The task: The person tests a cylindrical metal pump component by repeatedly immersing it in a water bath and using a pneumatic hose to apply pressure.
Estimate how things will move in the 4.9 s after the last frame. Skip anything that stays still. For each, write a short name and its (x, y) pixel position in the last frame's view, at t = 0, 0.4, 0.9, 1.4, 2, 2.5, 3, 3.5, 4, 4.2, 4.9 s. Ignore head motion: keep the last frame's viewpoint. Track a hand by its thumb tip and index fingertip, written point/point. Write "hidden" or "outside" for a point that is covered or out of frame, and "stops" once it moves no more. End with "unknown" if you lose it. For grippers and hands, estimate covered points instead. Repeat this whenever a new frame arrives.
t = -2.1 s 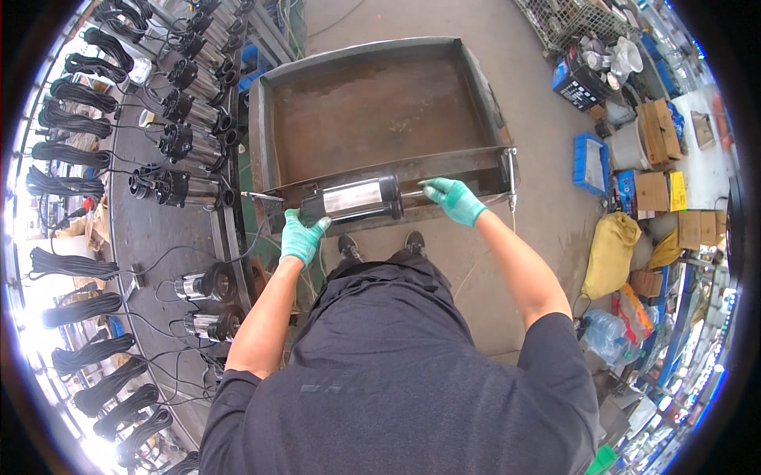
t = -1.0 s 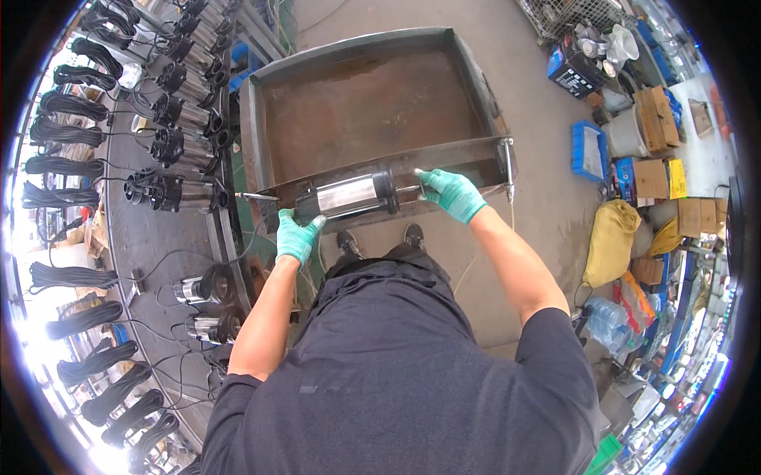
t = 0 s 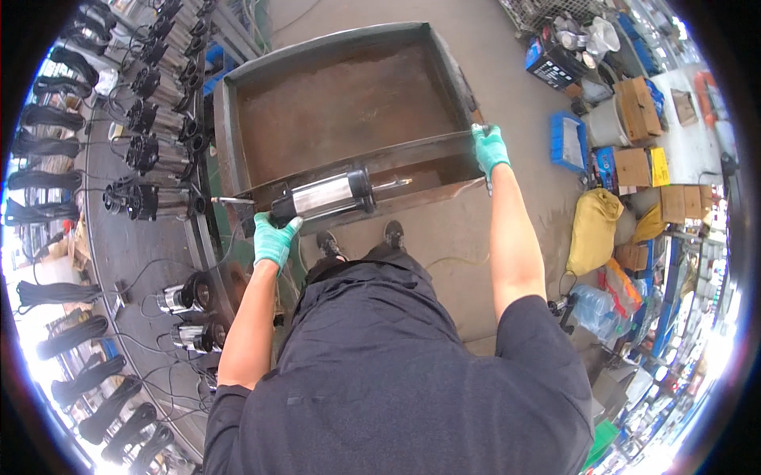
steel cylindrical pump with black ends and cord: (323, 196) (323, 196) (322, 198) (325, 196) (335, 196) (338, 195) stops
metal air nozzle with pneumatic hose: (485, 157) (430, 208) (423, 210) (437, 201) (490, 160) (484, 161) stops
long metal test tube fitting: (233, 201) (233, 201) (233, 201) (233, 201) (233, 201) (238, 202) (260, 219) (267, 218) (264, 219) (273, 216) (265, 216)
left hand: (299, 219)/(276, 213) (299, 220)/(273, 214) (298, 221)/(272, 216) (301, 220)/(276, 214) (259, 211)/(247, 210) (237, 195)/(234, 196) (253, 218)/(257, 219) (260, 218)/(268, 211) (260, 222)/(267, 205) (273, 227)/(271, 208) (270, 220)/(267, 201)
right hand: (473, 130)/(483, 126) (418, 170)/(413, 175) (413, 173)/(408, 174) (430, 167)/(425, 164) (484, 130)/(499, 125) (352, 162)/(360, 156) (363, 159)/(367, 158) stops

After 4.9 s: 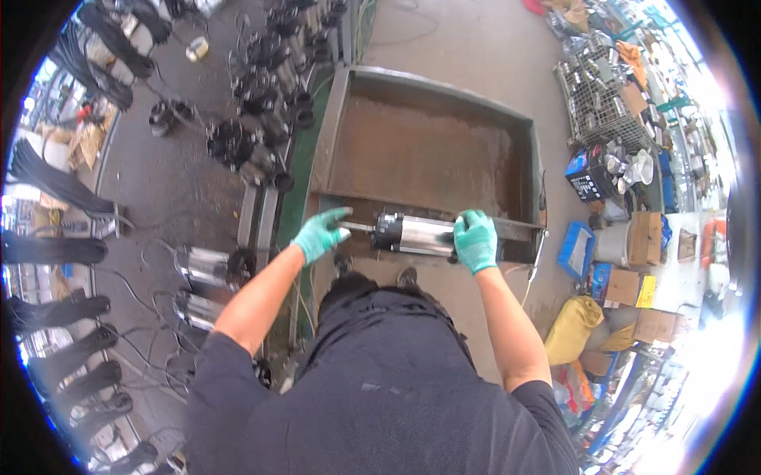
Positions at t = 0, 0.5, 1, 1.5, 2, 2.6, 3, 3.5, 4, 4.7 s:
steel cylindrical pump with black ends and cord: (422, 235) (422, 238) (423, 237) (425, 238) (425, 238) (428, 237) (429, 236) (434, 238) (452, 240) (452, 240)
metal air nozzle with pneumatic hose: (539, 252) (539, 252) (539, 252) (539, 252) (539, 252) (539, 252) (539, 252) (539, 252) (538, 244) (426, 252)
long metal test tube fitting: (354, 226) (349, 229) (347, 228) (348, 227) (346, 227) (342, 226) (337, 224) (335, 221) (319, 216) (351, 222)
left hand: (350, 230)/(350, 210) (341, 237)/(341, 229) (342, 227)/(330, 219) (345, 226)/(335, 212) (339, 224)/(337, 218) (336, 230)/(331, 219) (332, 233)/(320, 223) (327, 218)/(328, 214) (299, 218)/(293, 206) (420, 239)/(413, 216)
right hand: (461, 217)/(462, 218) (455, 219)/(457, 219) (453, 220)/(455, 221) (453, 219)/(456, 222) (450, 219)/(452, 222) (447, 219)/(451, 221) (444, 217)/(447, 219) (439, 214)/(442, 217) (522, 240)/(530, 239) (418, 272)/(421, 258)

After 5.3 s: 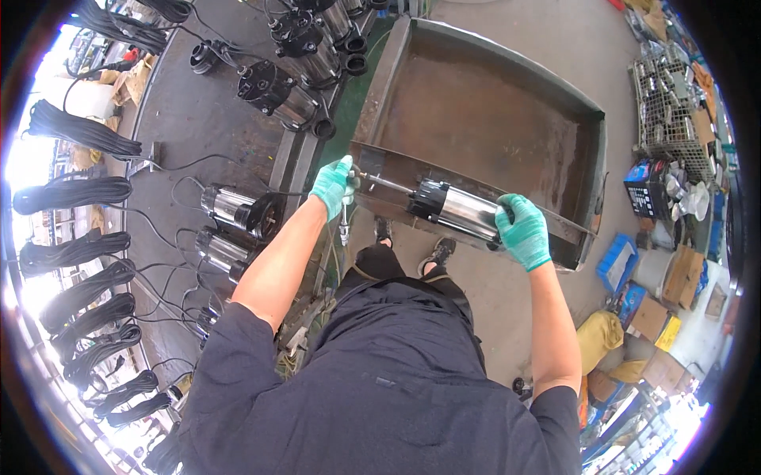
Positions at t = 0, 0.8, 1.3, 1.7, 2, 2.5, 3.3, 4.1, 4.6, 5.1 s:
steel cylindrical pump with black ends and cord: (464, 211) (467, 214) (465, 215) (465, 213) (465, 209) (465, 209) (468, 210) (502, 143) (482, 137) (483, 139)
metal air nozzle with pneumatic hose: (346, 204) (345, 199) (345, 196) (349, 198) (420, 195) (579, 264) (589, 248) stops
left hand: (348, 155)/(353, 169) (361, 160)/(364, 173) (366, 161)/(366, 174) (362, 155)/(364, 166) (386, 141)/(402, 145) (406, 176)/(407, 161) (341, 177)/(332, 172) (425, 143)/(413, 143) (417, 130)/(402, 139) (408, 128)/(394, 137)
right hand: (499, 210)/(502, 202) (509, 209)/(507, 205) (506, 208)/(505, 204) (504, 210)/(505, 201) (478, 237)/(486, 220) (566, 277)/(568, 279) (508, 218)/(507, 213) (532, 146)/(535, 137) (512, 143)/(517, 134) (580, 194)/(583, 191)

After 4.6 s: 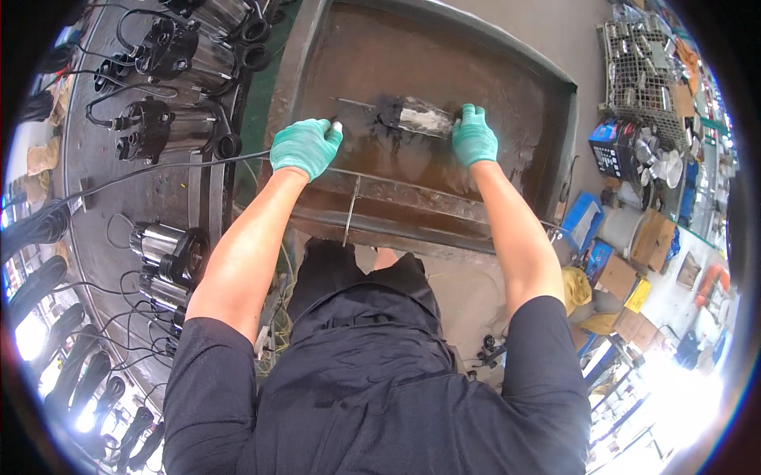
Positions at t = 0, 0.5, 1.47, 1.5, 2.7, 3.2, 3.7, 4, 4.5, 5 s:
steel cylindrical pump with black ends and cord: (422, 119) (424, 120) (424, 120) (424, 120) (424, 120) (424, 120) (445, 124) (444, 127) (433, 138) (437, 142)
left hand: (339, 124)/(324, 135) (329, 122)/(315, 133) (319, 119)/(304, 129) (319, 119)/(304, 129) (318, 118)/(303, 128) (314, 121)/(310, 110) (440, 118)/(434, 112) (448, 124)/(440, 117) (423, 130)/(416, 122) (424, 133)/(419, 127)
right hand: (460, 122)/(466, 109) (542, 179)/(545, 174) (535, 175)/(535, 177) (535, 175)/(535, 177) (537, 175)/(537, 177) (537, 175)/(536, 178) (534, 173)/(532, 178) stops

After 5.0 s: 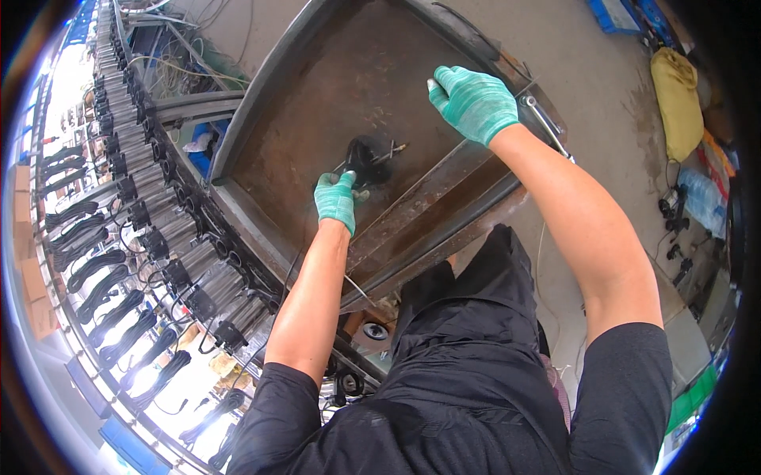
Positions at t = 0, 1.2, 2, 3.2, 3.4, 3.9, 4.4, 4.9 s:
steel cylindrical pump with black ends and cord: (369, 160) (346, 308) (360, 300) stops
short thin metal test fitting: (396, 150) (433, 204) (471, 187) (470, 188) (477, 184) (478, 179) (482, 179) (475, 191)
long metal test tube fitting: (339, 166) (339, 166) (382, 215) (383, 221) (385, 219) (379, 231) (374, 236) (341, 253)
left hand: (351, 171)/(340, 176) (398, 262)/(382, 276) (341, 303)/(329, 289) (330, 290)/(335, 288) (329, 279)/(338, 277) (324, 294)/(331, 293) (320, 284)/(332, 299) (301, 296)/(312, 302)
right hand: (435, 82)/(449, 84) (428, 231)/(427, 216) (453, 220)/(468, 215) (459, 212)/(447, 204) (465, 225)/(443, 200) (459, 208)/(457, 203) (455, 184)/(450, 181) (463, 222)/(447, 208)

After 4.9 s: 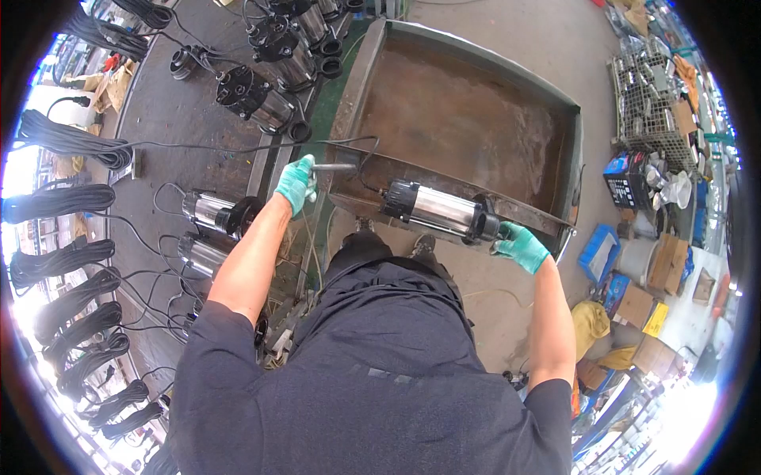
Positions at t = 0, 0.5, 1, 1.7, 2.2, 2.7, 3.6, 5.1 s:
steel cylindrical pump with black ends and cord: (441, 210) (441, 210) (441, 210) (508, 225) (511, 226) (498, 227) (225, 171) (236, 173)
short thin metal test fitting: (503, 236) (528, 231) (561, 234) (557, 239) (557, 239) hidden hidden hidden
long metal test tube fitting: (332, 167) (312, 160) (308, 154) (316, 145) stops
rusty rectangular metal water tank: (461, 135) (461, 135) (461, 135) (461, 135) (461, 135) (461, 135) (461, 135) (469, 111)
left hand: (312, 153)/(312, 167) (291, 138)/(300, 146) (280, 136)/(289, 138) (221, 123)/(257, 124) (248, 115)/(281, 111) (208, 130)/(231, 124) (153, 188)/(154, 184) (390, 81)/(376, 98)
right hand: (497, 241)/(492, 227) (525, 245)/(526, 247) (549, 238)/(563, 239) (517, 228)/(522, 221) (513, 231)/(518, 220) (530, 230)/(524, 218) (245, 160)/(258, 159) (537, 142)/(537, 154)

